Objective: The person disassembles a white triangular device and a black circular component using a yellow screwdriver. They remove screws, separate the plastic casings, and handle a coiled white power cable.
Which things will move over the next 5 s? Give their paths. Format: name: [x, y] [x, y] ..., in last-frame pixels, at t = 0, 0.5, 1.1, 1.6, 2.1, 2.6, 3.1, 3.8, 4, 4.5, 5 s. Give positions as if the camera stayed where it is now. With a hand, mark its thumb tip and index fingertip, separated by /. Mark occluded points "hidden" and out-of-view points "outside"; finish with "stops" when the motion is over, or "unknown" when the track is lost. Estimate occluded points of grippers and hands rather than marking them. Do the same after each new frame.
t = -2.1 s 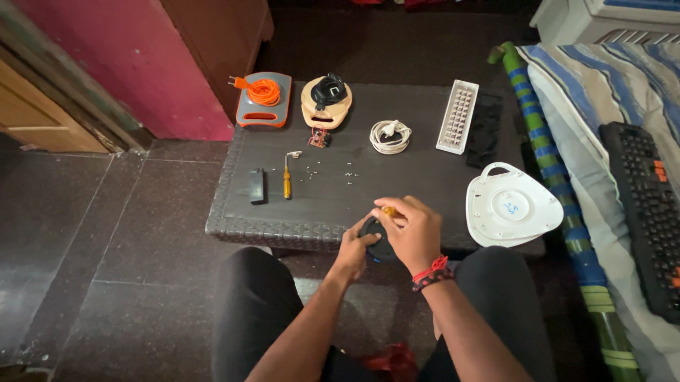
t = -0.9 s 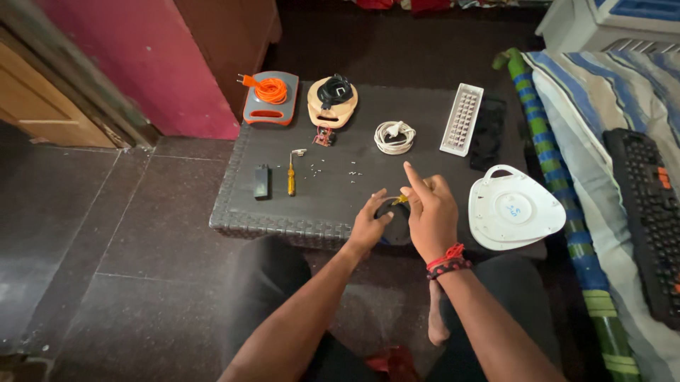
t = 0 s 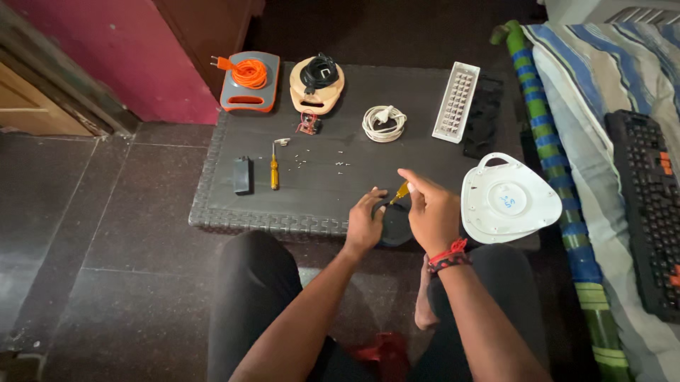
bright yellow screwdriver: [401, 192] [395, 194] [397, 197] [395, 194] [395, 194] [400, 189] [395, 185] [396, 192] [403, 187] [408, 180] [399, 182]
left hand: [380, 209]/[383, 195] [381, 206]/[383, 194] [381, 205]/[384, 195] [379, 205]/[381, 195] [381, 205]/[383, 194] [380, 204]/[381, 194] [380, 203]/[383, 194] [381, 206]/[383, 194] [380, 201]/[378, 193] [377, 201]/[378, 192] [393, 225]/[359, 187]
right hand: [410, 185]/[402, 171] [393, 183]/[400, 173] [403, 190]/[395, 179] [395, 184]/[398, 172] [401, 184]/[395, 173] [389, 186]/[411, 185] [385, 183]/[395, 175] [388, 194]/[394, 182] [396, 185]/[405, 175] [410, 177]/[417, 157] [400, 179]/[403, 160]

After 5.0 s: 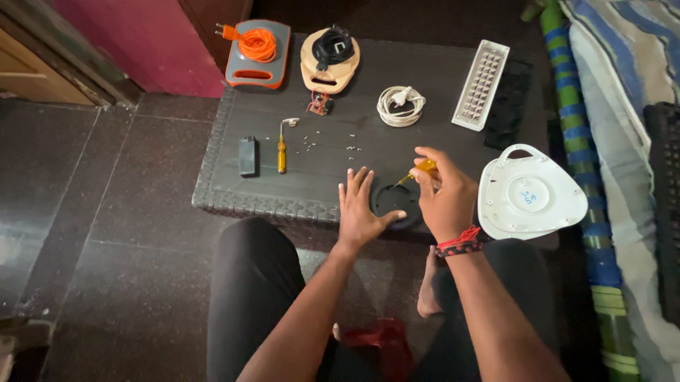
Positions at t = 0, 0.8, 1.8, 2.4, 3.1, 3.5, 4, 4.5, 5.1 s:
left hand: [403, 215]/[368, 173] [403, 226]/[381, 178] [401, 229]/[383, 178] [393, 207]/[396, 175] [397, 197]/[391, 181] stops
right hand: [416, 169]/[420, 148] [400, 166]/[411, 154] [397, 170]/[398, 162] [410, 170]/[412, 141] [394, 166]/[402, 151] [395, 162]/[407, 148] [391, 167]/[398, 153] [399, 168]/[402, 154] [408, 169]/[398, 149]

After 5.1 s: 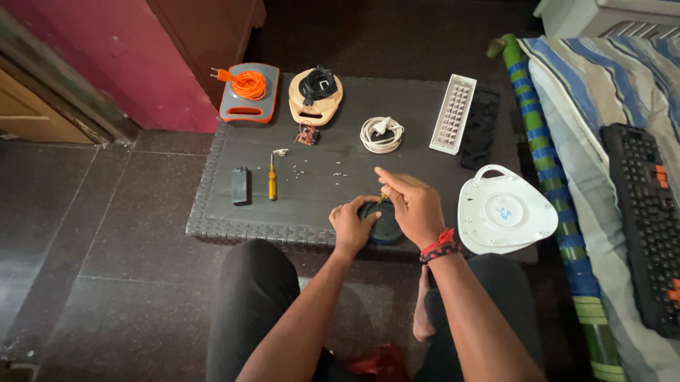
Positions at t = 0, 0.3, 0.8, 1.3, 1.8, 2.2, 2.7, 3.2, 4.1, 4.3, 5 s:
black round component with blue rim: [382, 223] [382, 224] [384, 224] [384, 225] [382, 225] [384, 223] [383, 224] [397, 215] stops
bright yellow screwdriver: [384, 196] [381, 197] [382, 194] [387, 194] [380, 193] [382, 195] [378, 197] [429, 178] [317, 186] [318, 178] [319, 199]
left hand: [380, 215]/[377, 199] [381, 216]/[376, 200] [382, 216]/[377, 200] [382, 217]/[377, 200] [381, 216]/[376, 200] [381, 215]/[376, 199] [381, 215]/[375, 198] [386, 206]/[378, 190] [320, 201]/[311, 185] [323, 202]/[312, 178] [293, 192]/[275, 178]
right hand: [387, 187]/[378, 170] [380, 186]/[380, 176] [385, 184]/[378, 175] [388, 181]/[385, 166] [375, 183]/[376, 173] [379, 183]/[379, 177] [382, 191]/[362, 182] [453, 165]/[454, 158] [351, 234]/[340, 219] [358, 231]/[353, 219] [358, 227]/[351, 215]

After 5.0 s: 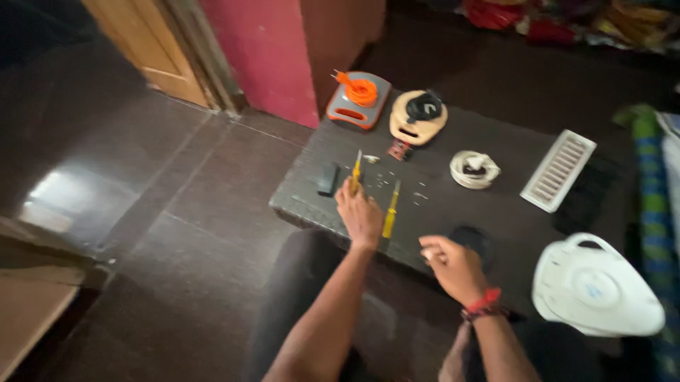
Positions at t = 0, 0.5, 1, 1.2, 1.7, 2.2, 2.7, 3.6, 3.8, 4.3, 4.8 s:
black round component with blue rim: [471, 245] [471, 245] [471, 245] [467, 246] [453, 239] [461, 226] [457, 231] [470, 244] [474, 246] [475, 255] [472, 255]
amber-handled screwdriver: [356, 174] [495, 217] [565, 259] [546, 255] [489, 230] [495, 215] [491, 215] [549, 217] [556, 219] [520, 209] [510, 210]
left hand: [369, 200]/[357, 182] [462, 254]/[470, 232] [457, 251]/[446, 220] [460, 260]/[442, 222] [434, 237]/[434, 231] [444, 220]/[456, 228] [445, 213]/[464, 227] [456, 231]/[467, 230] [460, 232]/[471, 226] [464, 240]/[473, 229] [464, 240]/[470, 228]
right hand: [428, 250]/[423, 236] [462, 247]/[455, 221] [538, 235]/[526, 229] [546, 229]/[519, 238] [447, 249]/[476, 244] [456, 236]/[483, 228] [450, 239]/[482, 213] [556, 212]/[536, 210] [563, 214]/[556, 207] [505, 206]/[520, 211] [490, 212]/[504, 211]

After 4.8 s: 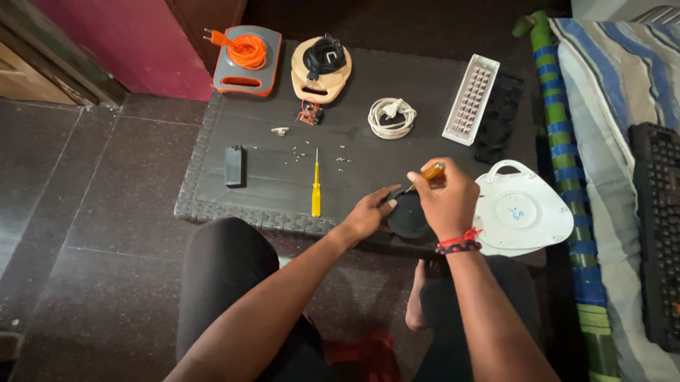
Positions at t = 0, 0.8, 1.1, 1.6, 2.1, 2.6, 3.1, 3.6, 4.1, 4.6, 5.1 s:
black round component with blue rim: [408, 213] [388, 212] [393, 216] [398, 216] [398, 221] [397, 218] [397, 217] [399, 218] [395, 219] stops
amber-handled screwdriver: [426, 176] [404, 185] [397, 189] [397, 191] [397, 191] [397, 190] [397, 189] [399, 190] [399, 191] [391, 191] [395, 187]
left hand: [395, 203]/[400, 188] [386, 209]/[380, 196] [385, 210]/[379, 198] [384, 209]/[377, 202] [385, 209]/[382, 198] stops
right hand: [412, 173]/[426, 170] [385, 178]/[385, 158] [392, 172]/[397, 160] [395, 184]/[396, 169] [386, 189]/[373, 178] [393, 181]/[401, 170] [399, 178]/[393, 165] [403, 180]/[397, 170] [399, 178]/[396, 159] [390, 180]/[382, 171] [397, 171]/[388, 163]

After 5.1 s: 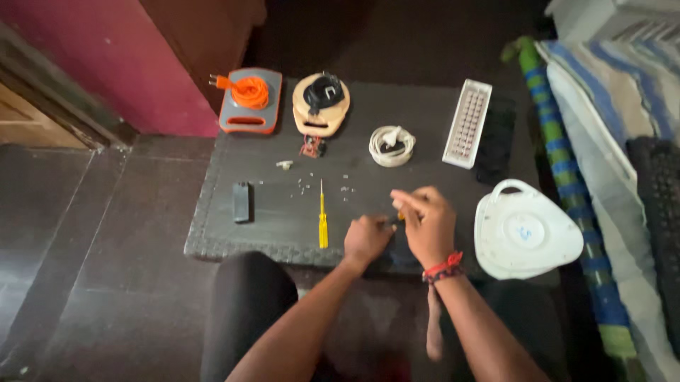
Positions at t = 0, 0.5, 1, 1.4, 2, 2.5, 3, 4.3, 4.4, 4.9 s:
right hand: [402, 200]/[393, 192] [415, 191]/[405, 181] [412, 199]/[403, 190] [401, 201]/[399, 192] [403, 204]/[397, 194] [404, 202]/[395, 194] [398, 201]/[396, 192] [404, 200]/[403, 193] [408, 199]/[406, 191] [402, 198]/[398, 191]

